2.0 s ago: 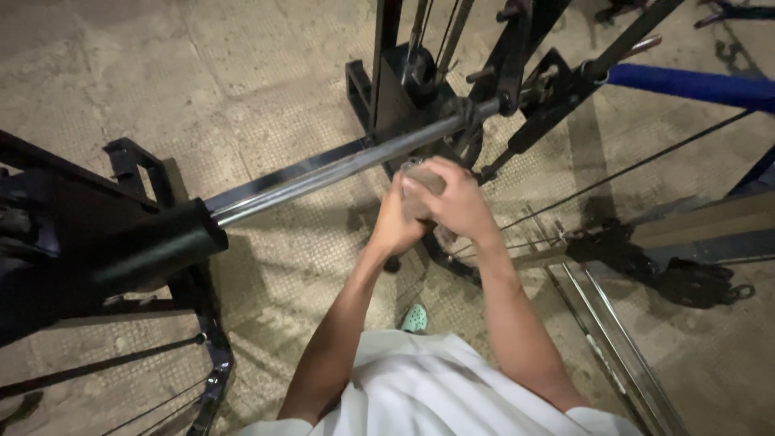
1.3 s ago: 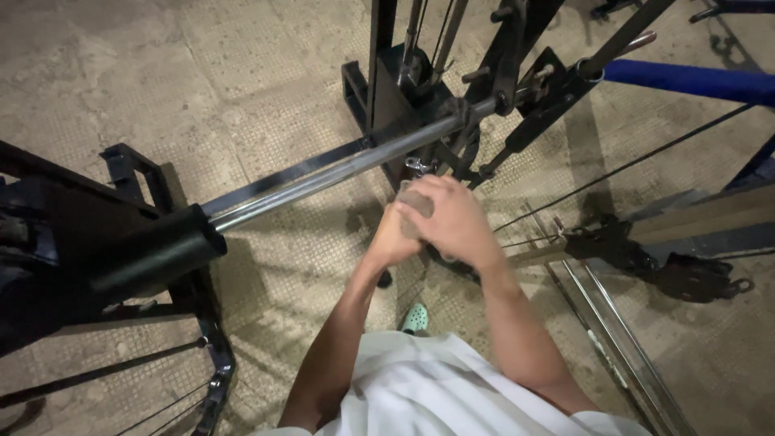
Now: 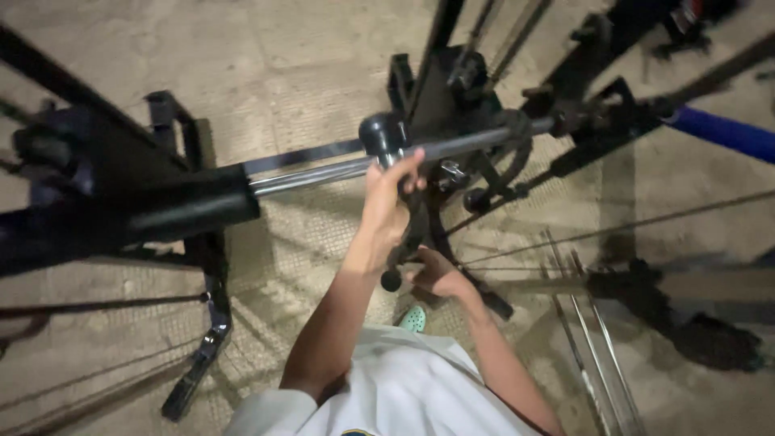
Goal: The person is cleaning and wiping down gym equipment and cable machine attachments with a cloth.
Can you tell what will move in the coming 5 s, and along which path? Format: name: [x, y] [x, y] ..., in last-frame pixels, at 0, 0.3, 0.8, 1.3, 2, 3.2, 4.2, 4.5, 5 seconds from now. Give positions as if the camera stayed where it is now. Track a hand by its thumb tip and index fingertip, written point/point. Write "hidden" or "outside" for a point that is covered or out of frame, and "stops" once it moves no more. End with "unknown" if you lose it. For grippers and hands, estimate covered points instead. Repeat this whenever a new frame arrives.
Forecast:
brown cleaning cloth: [424, 286] [395, 271] [346, 235] [452, 217] [472, 211] [585, 269] [514, 240] [500, 251] [516, 249]
black triceps rope attachment: [406, 200] [360, 169] [316, 180] [340, 199] [326, 194] stops
black triceps rope attachment: [518, 148] [518, 148] [518, 148] [518, 148] [488, 146] [497, 173] [474, 171] stops
left hand: [418, 159]/[401, 159] [342, 111]/[337, 105] [302, 116]/[260, 119] [350, 147]/[336, 136] [415, 189]/[415, 176] [503, 167]/[506, 191] [483, 167]/[480, 199] [486, 168]/[481, 200] [483, 164]/[472, 199]
right hand: [406, 270]/[403, 255] [367, 250]/[371, 238] [313, 214]/[321, 200] [443, 170]/[446, 169] [473, 167]/[488, 158] [581, 258]/[602, 226] [514, 221]/[520, 214] [518, 213]/[502, 214] [519, 245]/[550, 230]

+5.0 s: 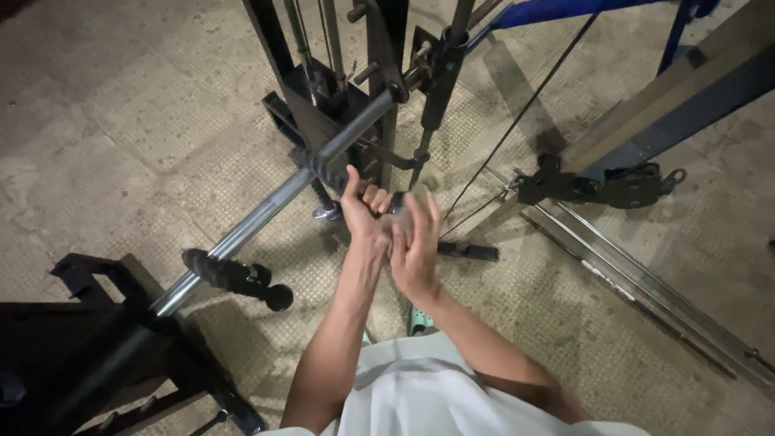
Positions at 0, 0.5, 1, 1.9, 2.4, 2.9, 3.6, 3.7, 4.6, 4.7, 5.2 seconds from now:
brown cleaning cloth: [403, 225] [412, 223] [397, 225] [332, 204] [324, 211] [331, 231] [360, 221] [362, 223] [355, 209] [347, 204] [311, 207]
black triceps rope attachment: [339, 182] [335, 183] [335, 185] [318, 188] [311, 189] [312, 199] [317, 194] [315, 194] [303, 202] [307, 201] [287, 198]
left hand: [346, 166]/[357, 199] [345, 168]/[357, 198] [355, 179]/[363, 203] [349, 240]/[351, 232] [352, 244]/[346, 246] [366, 257]/[363, 270] [316, 201]/[318, 194] [314, 197]/[320, 190] [326, 231]/[333, 224] [336, 234]/[333, 227] [343, 225]/[333, 211]
right hand: [403, 221]/[420, 192] [422, 192]/[402, 194] [398, 208]/[400, 198] [317, 213]/[327, 194] [300, 214]/[300, 205] [313, 213]/[308, 217] [347, 216]/[351, 222] [350, 221]/[350, 224] [371, 175]/[343, 184] [365, 166]/[332, 177] [296, 224]/[306, 186]

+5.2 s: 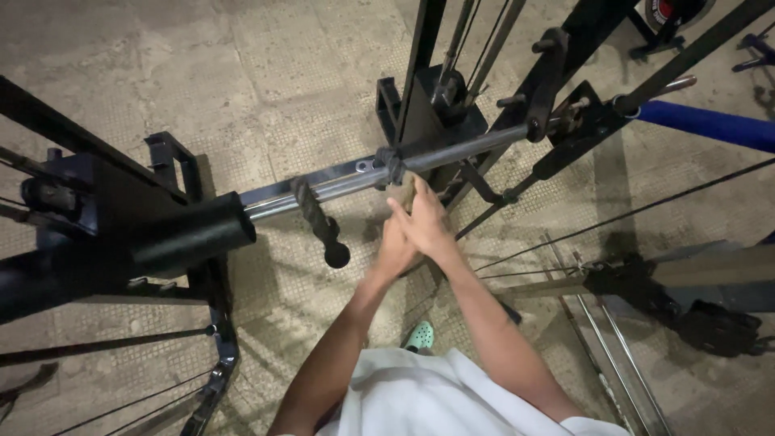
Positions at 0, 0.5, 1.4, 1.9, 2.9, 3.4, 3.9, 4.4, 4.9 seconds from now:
brown cleaning cloth: [408, 194] [409, 218] [410, 225] [406, 210] [406, 215] [402, 220] [444, 201] [384, 176] [429, 195]
left hand: [425, 223]/[421, 207] [429, 246]/[424, 243] [422, 271]/[421, 252] [427, 258]/[418, 259] [429, 266]/[428, 253] [403, 240]/[398, 213] [413, 201]/[405, 193] [408, 220]/[403, 201] [398, 208]/[401, 206]
right hand: [389, 202]/[412, 173] [395, 213]/[392, 211] [395, 218]/[392, 217] [387, 204]/[412, 198] [389, 203]/[395, 201] [414, 188]/[404, 195] [487, 200]/[461, 181] [377, 185]/[378, 157] [425, 180]/[423, 187]

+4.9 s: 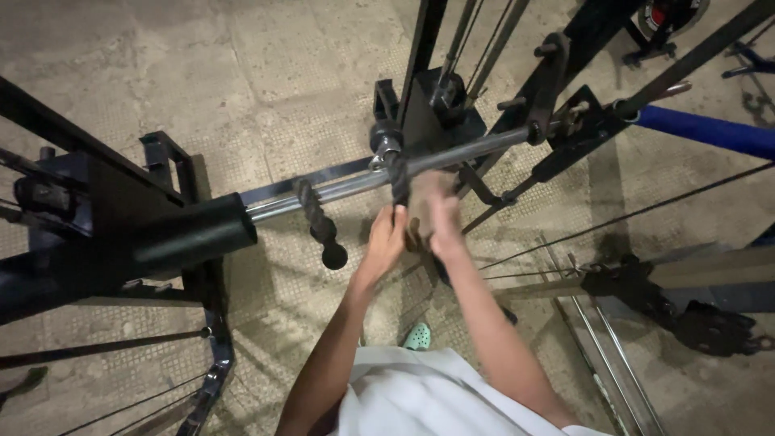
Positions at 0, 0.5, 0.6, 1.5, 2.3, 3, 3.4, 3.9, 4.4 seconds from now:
brown cleaning cloth: [431, 197] [421, 218] [423, 221] [463, 206] [479, 216] [474, 206] [465, 235] [458, 233] [452, 218]
black triceps rope attachment: [397, 182] [397, 191] [401, 193] [426, 228] [439, 228] [434, 231] [437, 235] [441, 226] [432, 223]
left hand: [401, 210]/[403, 208] [399, 176]/[405, 190] [396, 174]/[409, 191] [433, 206]/[425, 235] [446, 220]/[438, 239] [462, 241]/[441, 231] [433, 207]/[438, 235] [451, 225]/[442, 222] [453, 246]/[454, 231]
right hand: [428, 182]/[425, 190] [402, 223]/[408, 209] [405, 229]/[407, 212] [455, 198]/[442, 191] [483, 200]/[482, 201] [461, 202]/[473, 206] [490, 218]/[478, 210] [451, 225]/[442, 242] [452, 243]/[429, 229]

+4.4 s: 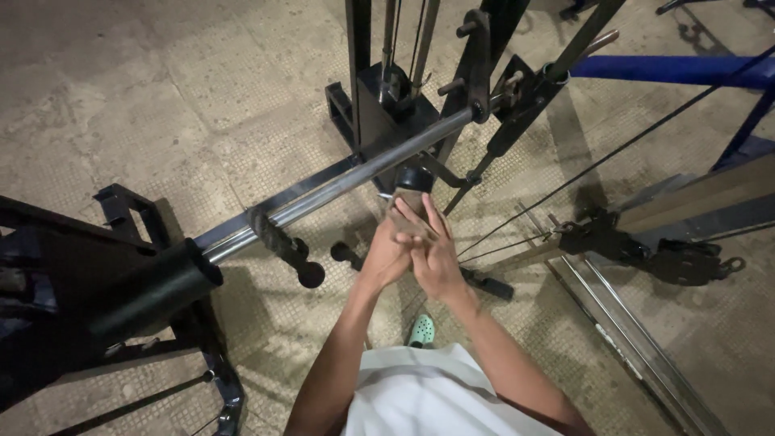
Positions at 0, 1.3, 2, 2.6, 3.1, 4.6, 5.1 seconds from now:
brown cleaning cloth: [409, 213] [417, 231] [316, 212] [331, 222] [372, 169] [425, 132] [440, 128]
black triceps rope attachment: [280, 242] [280, 242] [280, 242] [291, 254] [297, 262] [280, 248] [280, 248]
black triceps rope attachment: [394, 220] [387, 230] [308, 229] [308, 245] [311, 257] [305, 235] [305, 235]
left hand: [419, 238]/[418, 224] [361, 207]/[396, 221] [254, 178]/[280, 183] [293, 199]/[294, 186] [307, 186]/[300, 185] [396, 144]/[392, 141] [388, 143]/[383, 147]
right hand: [413, 238]/[390, 228] [408, 202]/[384, 208] [295, 235]/[300, 219] [318, 230]/[318, 226] [355, 190]/[361, 148] [411, 130]/[417, 132] [431, 119]/[447, 122]

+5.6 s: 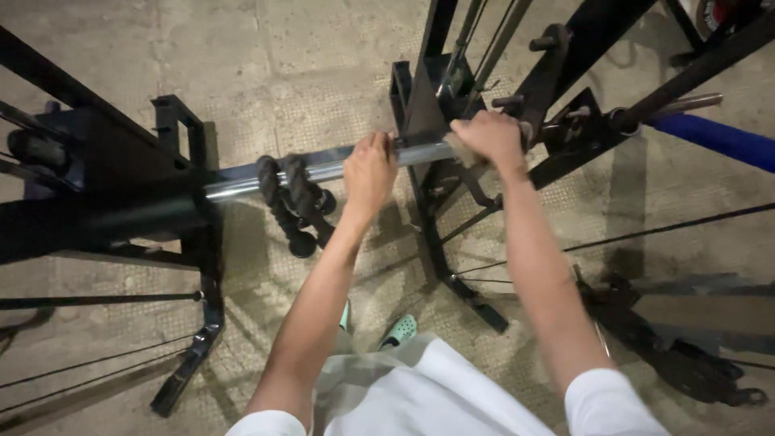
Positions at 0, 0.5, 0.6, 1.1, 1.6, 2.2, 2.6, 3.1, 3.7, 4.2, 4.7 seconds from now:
brown cleaning cloth: [472, 145] [436, 155] [420, 159] [384, 162] [380, 176] [455, 153] [409, 164] [358, 180] [361, 177] [349, 180] [356, 182]
left hand: [394, 140]/[386, 144] [381, 138]/[385, 127] [381, 148]/[384, 136] [390, 162]/[382, 147] [393, 149]/[382, 158] [501, 135]/[486, 143] [431, 171]/[423, 146] [355, 151]/[346, 153] [376, 173]/[360, 160] [364, 172]/[352, 152] [321, 210]/[264, 199]
right hand: [460, 130]/[475, 134] [393, 156]/[404, 145] [381, 163]/[388, 150] [409, 143]/[413, 136] [436, 140]/[436, 141] [514, 152]/[511, 131] [438, 167]/[431, 145] [360, 148]/[359, 146] [377, 189]/[366, 156] [356, 165]/[353, 146] [357, 198]/[334, 165]

